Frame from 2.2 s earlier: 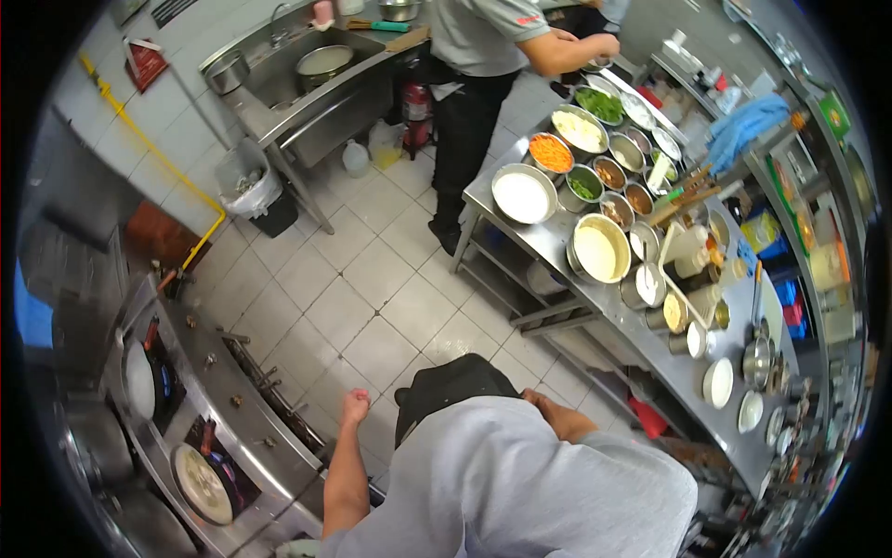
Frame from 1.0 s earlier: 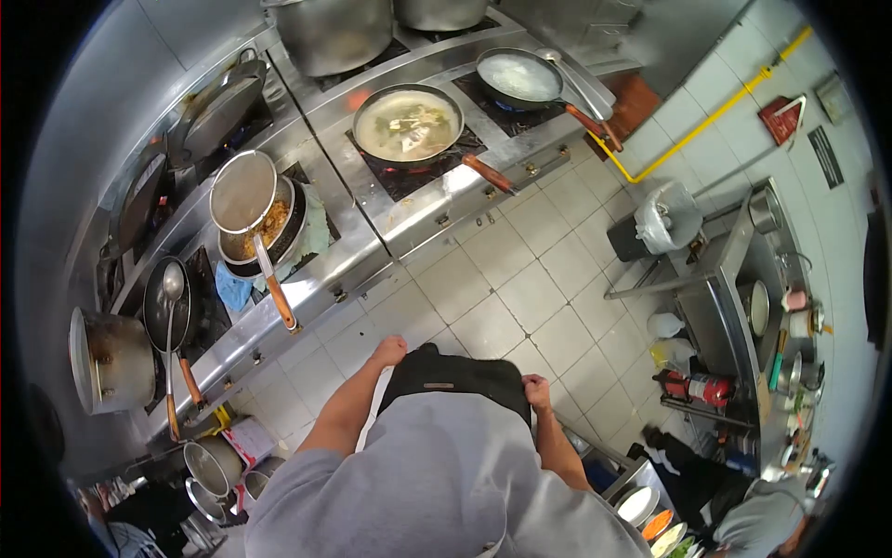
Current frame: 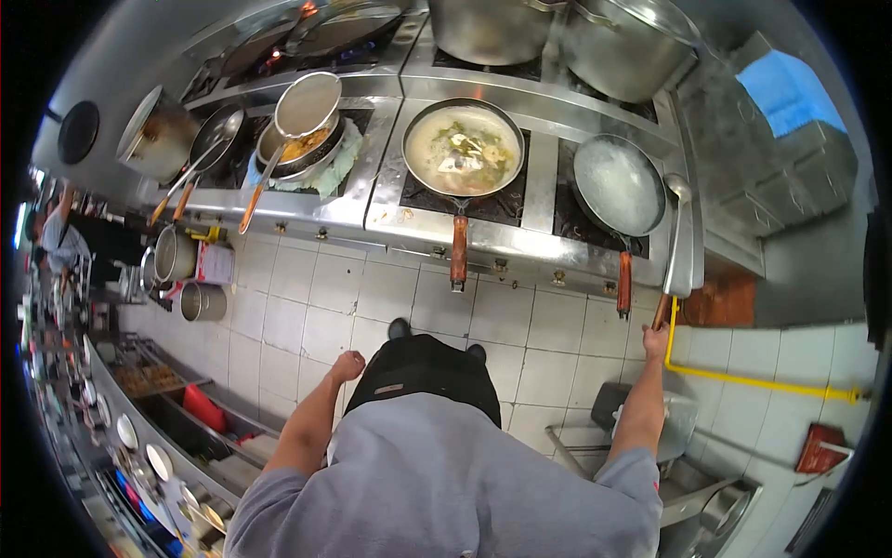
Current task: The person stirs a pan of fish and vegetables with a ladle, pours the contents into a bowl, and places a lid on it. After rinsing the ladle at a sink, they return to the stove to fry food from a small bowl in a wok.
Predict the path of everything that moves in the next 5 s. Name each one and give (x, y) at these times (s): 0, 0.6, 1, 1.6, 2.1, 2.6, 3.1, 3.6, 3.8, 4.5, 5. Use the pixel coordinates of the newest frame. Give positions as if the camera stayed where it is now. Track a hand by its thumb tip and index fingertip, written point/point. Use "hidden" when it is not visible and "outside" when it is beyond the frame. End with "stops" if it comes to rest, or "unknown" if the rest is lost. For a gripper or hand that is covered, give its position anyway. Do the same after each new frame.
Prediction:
long steel ladle with wooden handle: (675, 244) (682, 232) (538, 218) (494, 198) (508, 191) (539, 220) (545, 216) (513, 206) (514, 216) (514, 204) (517, 197)
left hand: (360, 360)/(361, 363) (419, 273)/(424, 272) (430, 256)/(440, 256) (428, 257)/(427, 254) (440, 247)/(457, 255) (473, 250)/(469, 252) (430, 255)/(429, 256) (456, 295)/(464, 300) (413, 332)/(415, 335) (400, 342)/(401, 344) (373, 365)/(374, 368)
right hand: (648, 324)/(662, 321) (634, 336)/(633, 341) (533, 333)/(536, 342) (499, 304)/(503, 313) (516, 255)/(522, 262) (561, 286)/(570, 291) (563, 303)/(568, 308) (546, 277)/(559, 279) (557, 297)/(571, 301) (551, 267)/(564, 265) (553, 264)/(567, 259)

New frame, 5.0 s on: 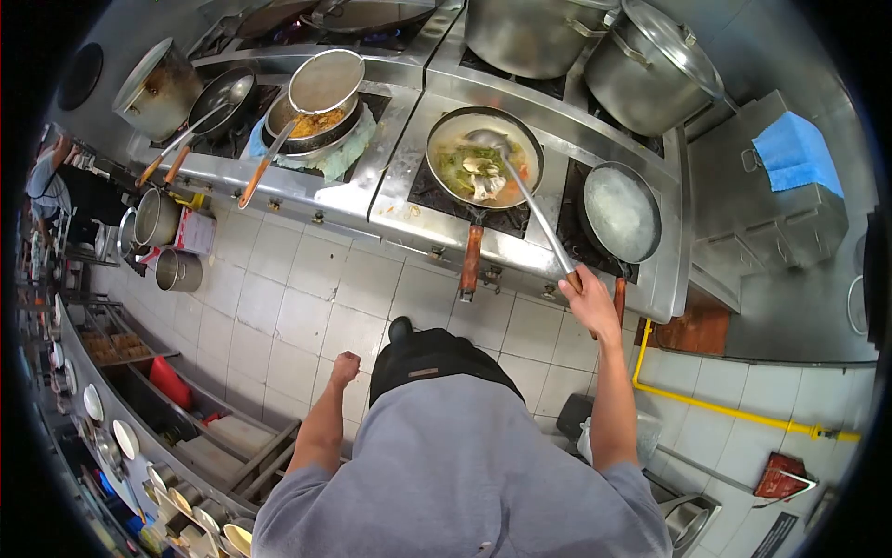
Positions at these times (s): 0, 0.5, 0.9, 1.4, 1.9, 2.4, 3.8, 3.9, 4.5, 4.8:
long steel ladle with wooden handle: (539, 216) (544, 214) (534, 213) (523, 220) (548, 231) (544, 249) (545, 240) (544, 237) (515, 209) (530, 222)
left hand: (358, 358)/(358, 361) (367, 357)/(368, 361) (360, 368)/(361, 371) (371, 398)/(372, 400) (360, 375)/(361, 378) (363, 361)/(362, 362) (428, 252)/(440, 257) (430, 254)/(443, 261) (447, 250)/(471, 264) (431, 260)/(447, 270)
right hand: (564, 284)/(576, 281) (552, 274)/(554, 279) (550, 282)/(554, 287) (546, 286)/(555, 281) (591, 312)/(600, 299) (586, 329)/(596, 318) (538, 328)/(538, 326) (538, 324)/(539, 323) (521, 272)/(526, 279) (545, 304)/(552, 303)

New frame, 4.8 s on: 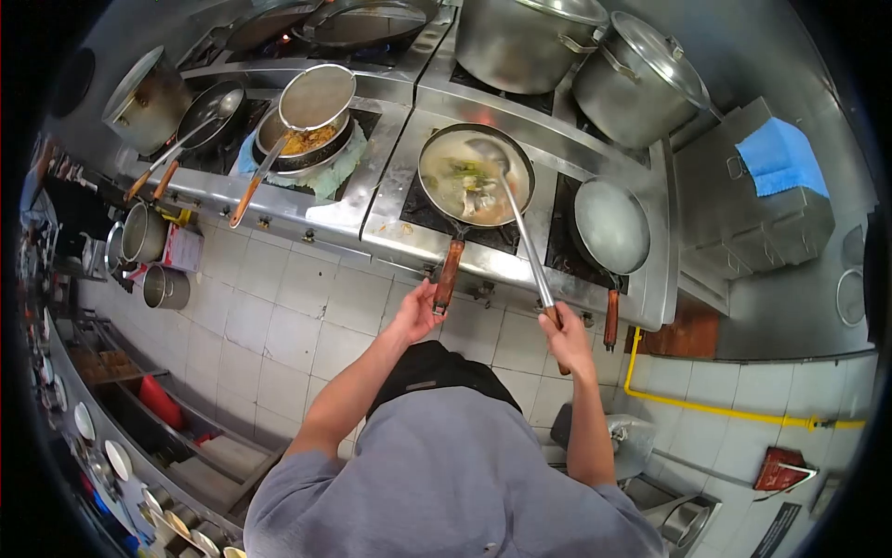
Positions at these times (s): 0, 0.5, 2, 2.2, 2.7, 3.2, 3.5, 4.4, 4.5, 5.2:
long steel ladle with wooden handle: (525, 240) (547, 243) (581, 178) (581, 157) (356, 338) (258, 350) (305, 414) (643, 545) outside outside
left hand: (427, 279)/(443, 289) (410, 281)/(414, 285) (347, 410)/(349, 412) (351, 390)/(352, 389) (318, 399)/(319, 399) (309, 415)/(312, 416) (295, 407)/(298, 409) (354, 364)/(354, 366) (379, 371)/(379, 373) (474, 448)/(470, 445)
right hand: (542, 319)/(549, 319) (546, 315)/(550, 310) (647, 274)/(648, 263) (732, 327)/(729, 289) unknown

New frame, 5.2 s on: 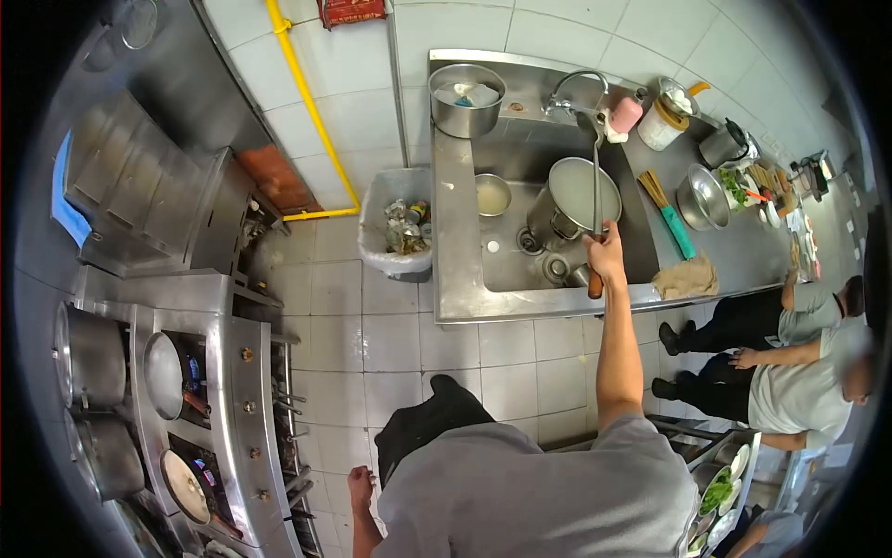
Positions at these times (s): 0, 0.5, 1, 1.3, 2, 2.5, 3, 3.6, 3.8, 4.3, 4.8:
long steel ladle with wooden handle: (596, 195) (597, 199) (589, 194) (590, 168) (341, 430) (331, 475) (325, 486) (327, 497) (326, 496) (314, 498) (360, 491)
left hand: (367, 467)/(369, 466) (364, 471)/(367, 471) (370, 490)/(373, 490) (360, 497)/(363, 498) (282, 515)/(283, 509) (269, 499)/(268, 494) (268, 498)/(267, 491) (268, 497)/(267, 491) (265, 497)/(267, 491) (267, 499)/(270, 496) outside
right hand: (591, 236)/(602, 221) (614, 220)/(600, 216) (590, 235)/(600, 213) (589, 224)/(599, 198) (373, 467)/(376, 463) (370, 507)/(370, 498) (365, 513)/(365, 504) (366, 520)/(365, 511) (365, 520)/(364, 511) (350, 523)/(352, 518) (372, 504)/(386, 502)

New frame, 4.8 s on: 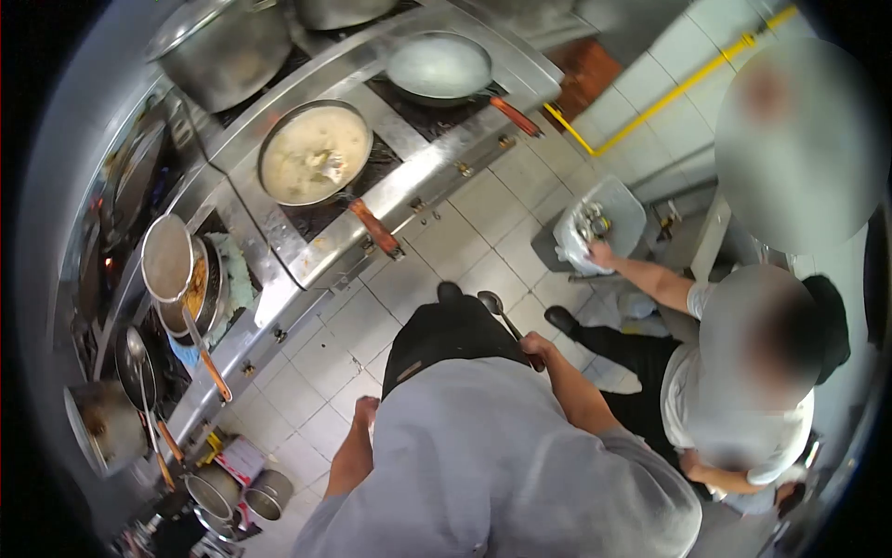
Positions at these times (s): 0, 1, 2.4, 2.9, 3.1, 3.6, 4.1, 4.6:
long steel ladle with wooden handle: (510, 325) (509, 356) (562, 375) (565, 399) (561, 409) (559, 400) (557, 384) (556, 368)
stove burner gas knob: (341, 280) (341, 280) (341, 280) (341, 280) (341, 280) (355, 265) (369, 250) (367, 248)
left hand: (378, 405)/(378, 404) (382, 346)/(382, 349) (416, 347)/(415, 348) (444, 328)/(441, 327) (411, 309)/(411, 306) (362, 259)/(364, 258) (361, 249)/(363, 246) (360, 253)/(366, 249)
right hand: (512, 344)/(521, 352) (512, 385)/(516, 388) (558, 395)/(565, 403) (560, 415)/(561, 422) (559, 425)/(561, 432) (557, 428)/(560, 432) (556, 422)/(559, 424) (565, 408)/(568, 409)

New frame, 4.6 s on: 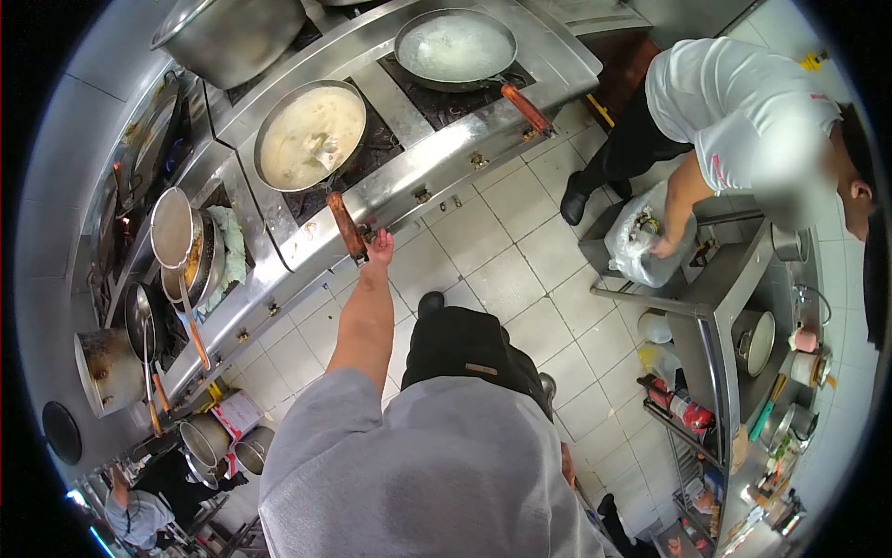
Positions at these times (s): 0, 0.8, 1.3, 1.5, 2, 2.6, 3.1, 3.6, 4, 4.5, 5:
long steel ladle with wooden handle: (548, 388) (555, 385) (554, 378) (557, 373) (567, 380) (545, 288) (471, 177) (448, 169) (339, 328) (249, 492) outside
pan of fish and vegetable soup: (311, 137) (311, 137) (311, 137) (311, 137) (311, 137) (311, 137) (278, 147) (258, 232) (266, 483) outside outside
left hand: (359, 239)/(367, 235) (362, 238)/(367, 234) (366, 235)/(362, 237) (365, 236)/(359, 239) (370, 238)/(365, 237) (377, 247)/(365, 241) (355, 215)/(350, 224) (369, 313)/(362, 312) (380, 497)/(376, 499) outside outside
right hand: (547, 432)/(551, 434) (553, 432)/(557, 432) (555, 430)/(559, 430) (556, 431)/(560, 429) (570, 422)/(575, 419) (562, 368)/(569, 371) (509, 262)/(524, 268) (498, 254)/(511, 257) (410, 360)/(424, 358) (296, 488)/(297, 482) outside

